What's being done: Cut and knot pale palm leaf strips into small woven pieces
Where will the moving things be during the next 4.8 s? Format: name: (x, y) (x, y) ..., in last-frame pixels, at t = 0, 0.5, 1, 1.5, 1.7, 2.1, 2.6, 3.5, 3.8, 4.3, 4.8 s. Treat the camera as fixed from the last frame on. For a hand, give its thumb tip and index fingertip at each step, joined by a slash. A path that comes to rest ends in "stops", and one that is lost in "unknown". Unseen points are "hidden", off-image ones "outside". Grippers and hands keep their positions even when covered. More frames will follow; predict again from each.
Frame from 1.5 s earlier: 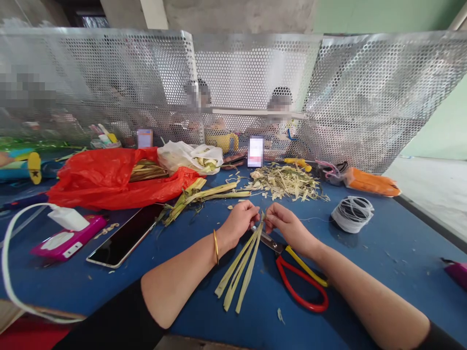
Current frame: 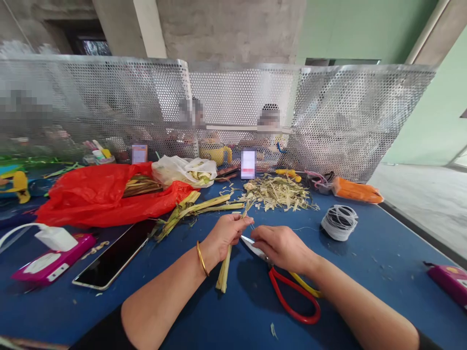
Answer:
bundle of pale palm leaf strips: (230, 249) (219, 225) (218, 221) (224, 214) (224, 215) (227, 215) (226, 218) (235, 254) (240, 246) (279, 203) (268, 209)
scissors with red and yellow handles: (282, 276) (278, 269) (276, 237) (274, 249) (274, 250) (275, 247) (278, 242) (268, 258) stops
left hand: (258, 218)/(247, 225) (240, 203)/(235, 210) (236, 203)/(233, 210) (233, 207)/(234, 215) (233, 205)/(233, 215) (235, 208)/(233, 218) (240, 207)/(235, 217) (246, 209)/(250, 220) (236, 210)/(247, 211) (243, 214)/(246, 215) (262, 219)/(271, 237)
right hand: (259, 243)/(254, 243) (294, 278)/(278, 263) (272, 237)/(261, 229) (288, 218)/(256, 243) (286, 219)/(256, 245) (282, 219)/(255, 241) (270, 229)/(261, 236) (266, 199)/(268, 214) (258, 223)/(246, 217) (272, 206)/(270, 208) (266, 211)/(264, 213)

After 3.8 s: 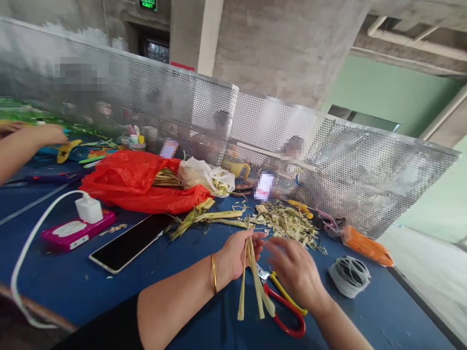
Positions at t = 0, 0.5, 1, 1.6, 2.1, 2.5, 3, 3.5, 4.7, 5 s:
bundle of pale palm leaf strips: (251, 270) (303, 239) (288, 241) (281, 234) (271, 233) (261, 240) (259, 251) (276, 266) (265, 241) (268, 251)
left hand: (254, 232)/(265, 237) (259, 238)/(261, 240) (279, 250)/(284, 271) (277, 257)/(278, 261) (272, 246)/(275, 256) (264, 239)/(267, 245) (265, 241)/(268, 246) (288, 270)/(285, 277) (266, 236)/(270, 239) (274, 244)/(276, 250)
right hand: (277, 253)/(265, 243) (295, 240)/(292, 242) (288, 243)/(284, 244) (293, 237)/(292, 248) (295, 236)/(291, 239) (277, 269)/(274, 280) (263, 297)/(258, 291) (285, 243)/(288, 257) (285, 247)/(286, 252) (313, 236)/(314, 234)

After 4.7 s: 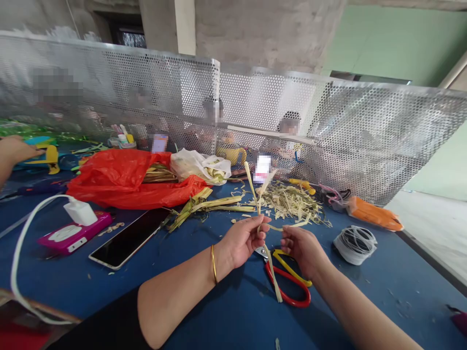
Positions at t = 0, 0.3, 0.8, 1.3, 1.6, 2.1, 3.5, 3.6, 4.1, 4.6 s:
bundle of pale palm leaf strips: (263, 222) (266, 231) (280, 241) (271, 239) (277, 241) (272, 240) (258, 232) (260, 236) (273, 236) (272, 237)
left hand: (262, 216)/(268, 219) (271, 223)/(274, 229) (288, 245)/(284, 253) (277, 238)/(276, 239) (280, 238)/(282, 241) (279, 241)/(279, 245) (265, 225)/(266, 229) (269, 229)/(270, 233) (273, 238)/(275, 242) (276, 236)/(274, 241)
right hand: (284, 225)/(287, 230) (313, 211)/(314, 208) (285, 217)/(283, 225) (281, 239)/(276, 235) (297, 225)/(292, 223) (288, 231)/(286, 232) (261, 262)/(253, 255) (260, 263)/(251, 258) (284, 229)/(280, 238) (278, 231)/(278, 240)

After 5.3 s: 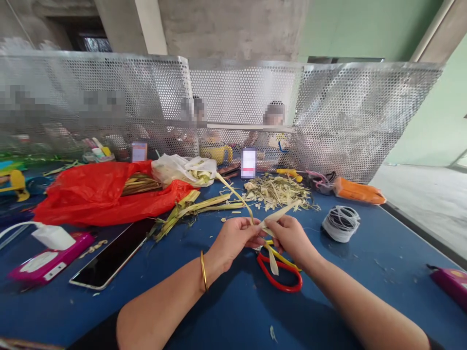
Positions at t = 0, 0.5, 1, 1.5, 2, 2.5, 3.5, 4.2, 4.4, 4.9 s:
bundle of pale palm leaf strips: (263, 227) (256, 223) (269, 239) (270, 237) (271, 238) (263, 231) (269, 230) (266, 232) (272, 236) (269, 236)
left hand: (263, 227)/(263, 225) (258, 218)/(258, 221) (273, 239)/(273, 240) (262, 225)/(263, 223) (261, 221)/(261, 221) (256, 216)/(253, 216) (270, 235)/(269, 226) (258, 223)/(257, 220) (261, 226)/(260, 223) (264, 227)/(262, 225)
right hand: (265, 223)/(268, 233) (261, 225)/(266, 242) (264, 221)/(270, 233) (267, 220)/(275, 230) (265, 221)/(270, 231) (270, 235)/(258, 228) (263, 221)/(269, 232) (278, 235)/(270, 238) (279, 241)/(266, 244) (274, 218)/(272, 233)

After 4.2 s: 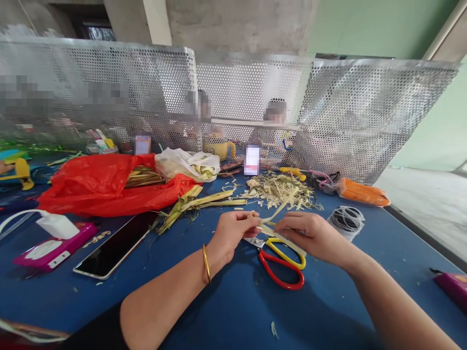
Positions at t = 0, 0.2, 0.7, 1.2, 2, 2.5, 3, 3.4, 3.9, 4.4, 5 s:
bundle of pale palm leaf strips: (270, 228) (276, 234) (273, 233) (268, 232) (266, 232) (270, 237) (269, 239) (269, 239) (269, 237) (284, 253) (281, 251)
left hand: (262, 220)/(260, 216) (265, 222)/(264, 220) (268, 224)/(266, 222) (269, 226)/(268, 225) (265, 232)/(270, 233) (266, 232)/(270, 228) (265, 234)/(270, 233) (266, 236)/(271, 234) (270, 238)/(273, 241) (290, 257)/(292, 258) (285, 240)/(285, 249)
right hand: (283, 232)/(274, 235) (285, 239)/(271, 241) (280, 215)/(276, 230) (274, 233)/(283, 249) (269, 229)/(274, 241) (273, 232)/(281, 244) (273, 233)/(280, 244) (269, 229)/(275, 242) (266, 227)/(265, 230) (285, 208)/(291, 217) (293, 206)/(295, 208)

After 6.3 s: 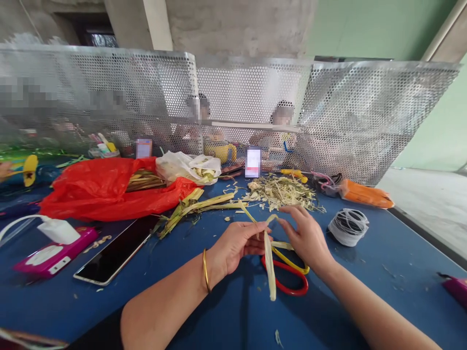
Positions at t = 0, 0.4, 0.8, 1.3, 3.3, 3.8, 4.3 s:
bundle of pale palm leaf strips: (267, 236) (266, 234) (264, 228) (261, 224) (261, 227) (262, 228) (257, 225)
left hand: (268, 222)/(271, 233) (267, 222)/(266, 231) (263, 217)/(265, 230) (259, 216)/(262, 228) (263, 220)/(265, 227) (265, 222)/(267, 228) (261, 215)/(262, 221)
right hand: (281, 218)/(277, 216) (267, 241)/(275, 251) (280, 233)/(282, 243) (276, 232)/(269, 227) unknown

